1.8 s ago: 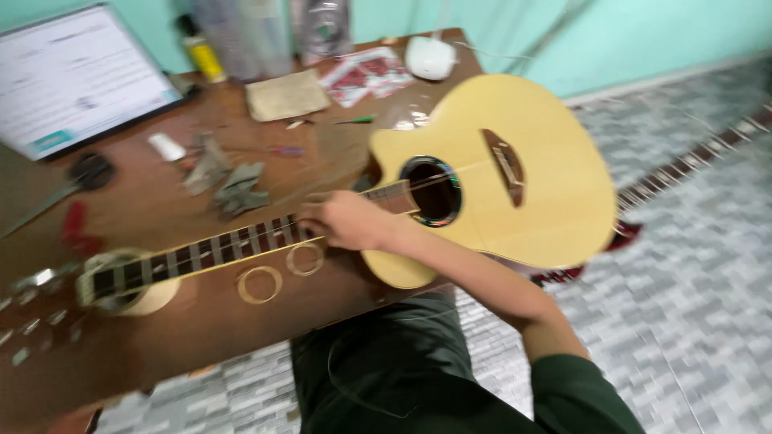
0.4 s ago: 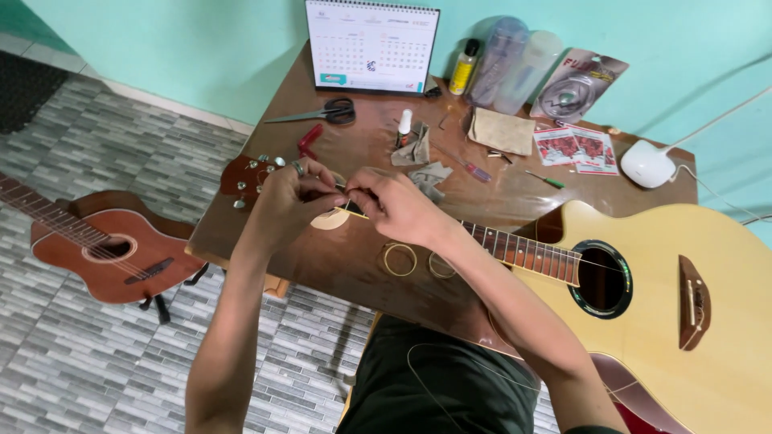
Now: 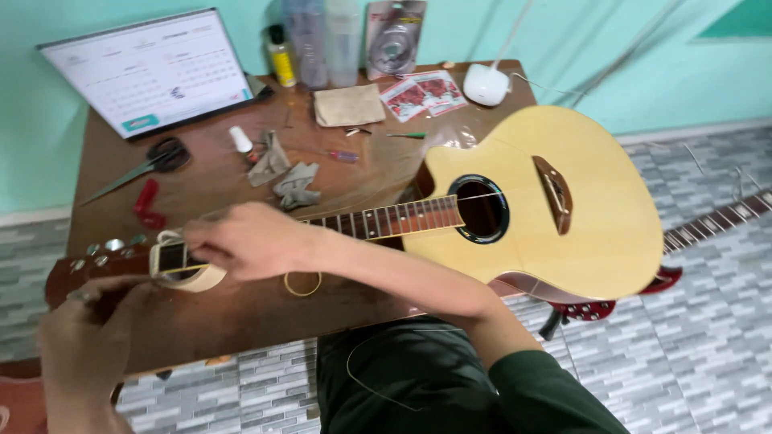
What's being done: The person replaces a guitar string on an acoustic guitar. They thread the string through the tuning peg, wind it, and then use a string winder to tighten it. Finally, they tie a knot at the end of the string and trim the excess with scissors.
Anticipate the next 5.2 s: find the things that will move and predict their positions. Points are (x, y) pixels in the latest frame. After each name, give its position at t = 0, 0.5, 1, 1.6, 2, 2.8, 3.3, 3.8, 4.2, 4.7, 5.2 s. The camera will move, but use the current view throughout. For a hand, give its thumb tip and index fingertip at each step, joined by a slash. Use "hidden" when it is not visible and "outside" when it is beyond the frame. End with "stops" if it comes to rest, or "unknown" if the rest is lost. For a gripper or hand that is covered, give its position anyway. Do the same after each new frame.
thin steel guitar string: (241, 240) (247, 227) (257, 229) (254, 251) (187, 271) (228, 227) (203, 236) (202, 238) (211, 235) (197, 241) (201, 239)
left hand: (142, 291)/(151, 287) (167, 263)/(164, 264) (196, 266)/(194, 271) (196, 280)/(200, 270) (144, 266)/(116, 287) (51, 273)/(51, 264) (12, 288)/outside (32, 275)/outside (57, 269)/(51, 255) (45, 262)/(48, 259) (50, 252)/(56, 255)
right hand: (203, 249)/(209, 258) (195, 276)/(186, 240) (219, 251)/(219, 256) (225, 267)/(216, 266) (158, 276)/(142, 273) (91, 254)/(87, 251) (85, 249)/(85, 245) (87, 255)/(96, 256) (122, 242)/(117, 244) (69, 255)/(72, 256) (72, 258)/(68, 256)

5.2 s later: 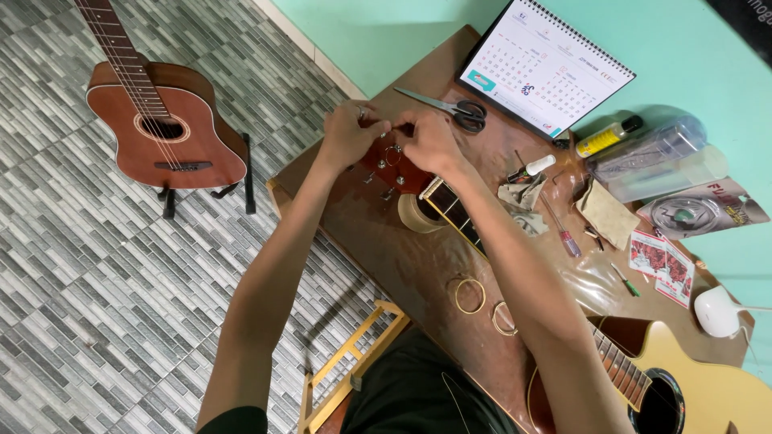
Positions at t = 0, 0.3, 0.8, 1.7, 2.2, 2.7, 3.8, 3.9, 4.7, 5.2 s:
thin steel guitar string: (470, 211) (465, 204) (460, 201) (462, 204) (465, 204) (463, 202) (469, 209) (466, 208) (419, 172) (441, 186)
left hand: (393, 118)/(385, 119) (374, 125)/(382, 125) (377, 130)/(381, 126) (379, 129)/(378, 128) (379, 124)/(377, 123) (381, 120)/(380, 119) (371, 96)/(373, 97) (371, 96)/(374, 98) (373, 100)/(373, 102) (357, 101)/(364, 102)
right hand: (394, 134)/(390, 128) (395, 136)/(390, 138) (393, 140)/(391, 141) (382, 135)/(385, 128) (389, 136)/(398, 115) (377, 136)/(382, 129) (392, 145)/(395, 150) (384, 152)/(396, 159) (420, 188)/(403, 182) (451, 199)/(431, 177)

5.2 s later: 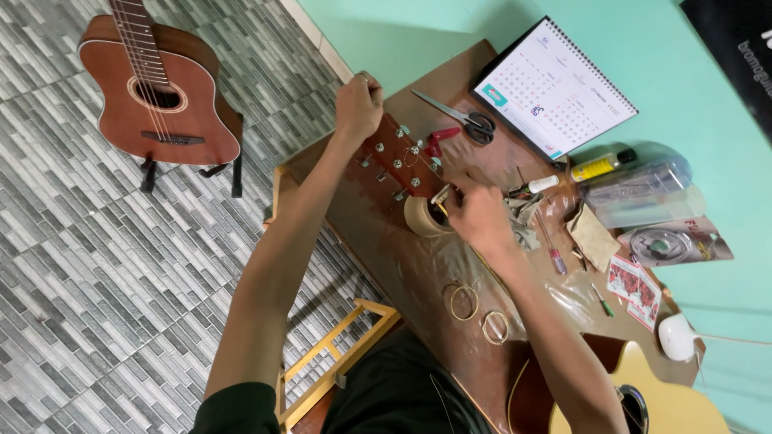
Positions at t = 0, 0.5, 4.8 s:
thin steel guitar string: (449, 188) (464, 195) hidden
right hand: (461, 202)/(443, 178) (471, 204)/(462, 195) outside

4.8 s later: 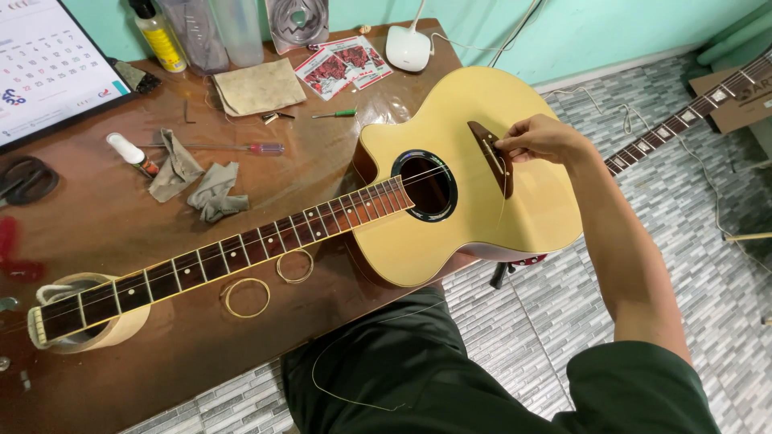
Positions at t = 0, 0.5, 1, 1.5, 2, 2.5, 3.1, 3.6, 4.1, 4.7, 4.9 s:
red plastic string winder: (10, 253) (10, 253) (10, 253) (1, 265) outside outside outside outside outside outside outside
thin steel guitar string: hidden (209, 246) (153, 266) (169, 260) (157, 263) (157, 265) (155, 262) (156, 261) (145, 264) (140, 261) (135, 262)
right hand: (497, 146)/(503, 146) (385, 120)/(396, 115) (22, 274)/(24, 263) (39, 247)/outside outside outside (16, 258)/outside outside outside outside outside

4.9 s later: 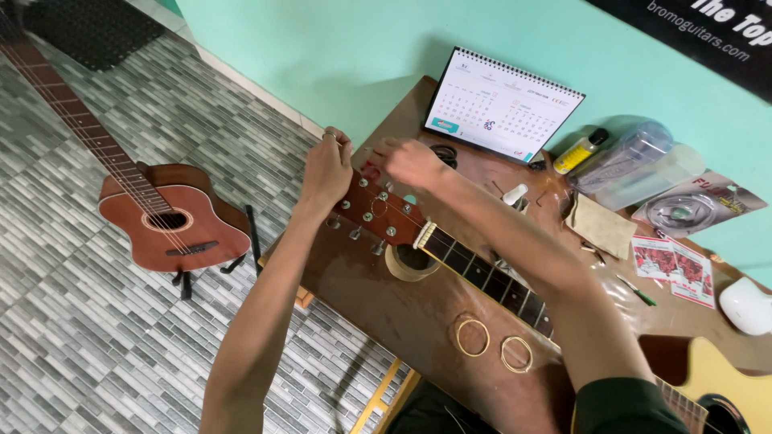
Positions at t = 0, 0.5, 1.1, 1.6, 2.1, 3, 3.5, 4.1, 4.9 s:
red plastic string winder: (370, 171) (373, 169) (376, 162) (377, 161) (401, 172) (404, 156) (398, 161) (386, 163) (386, 162)
thin steel guitar string: (479, 258) (481, 257) (487, 257) (489, 258) (494, 259) (513, 261) (508, 261) (497, 264) (497, 264)
left hand: (348, 143)/(349, 146) (351, 141)/(352, 142) (359, 140)/(360, 141) (362, 139)/(365, 142) (385, 159)/(380, 159) (409, 187)/(404, 179) (402, 166)/(392, 185) (371, 143)/(362, 184) (359, 140)/(353, 183)
right hand: (377, 159)/(381, 162) (379, 159)/(383, 160) (381, 143)/(382, 142) (381, 147)/(387, 149) (415, 168)/(412, 160) (410, 145)/(409, 139) (402, 146)/(404, 144) (389, 144)/(383, 139) (395, 154)/(393, 149)

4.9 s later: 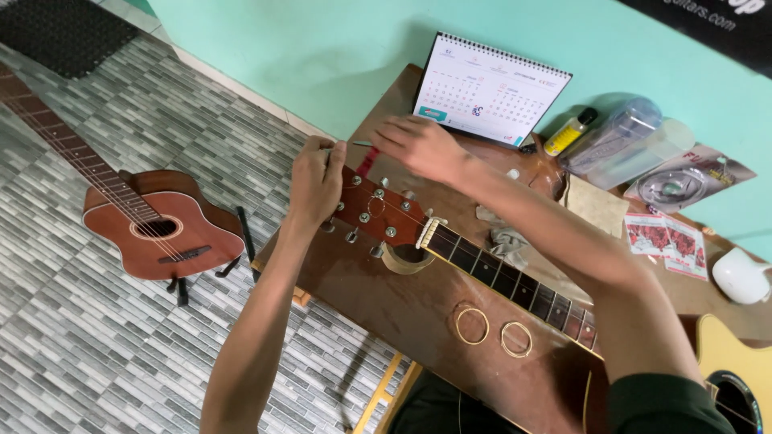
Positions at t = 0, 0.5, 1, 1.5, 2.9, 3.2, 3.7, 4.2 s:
red plastic string winder: (368, 160) (373, 166) (369, 163) (365, 160) (372, 170) (366, 162) (352, 157) (341, 153)
right hand: (377, 151)/(375, 146) (383, 157)/(380, 148) (380, 150)/(379, 145) (371, 143)/(370, 136) (383, 164)/(385, 161) (364, 144)/(365, 139) unknown

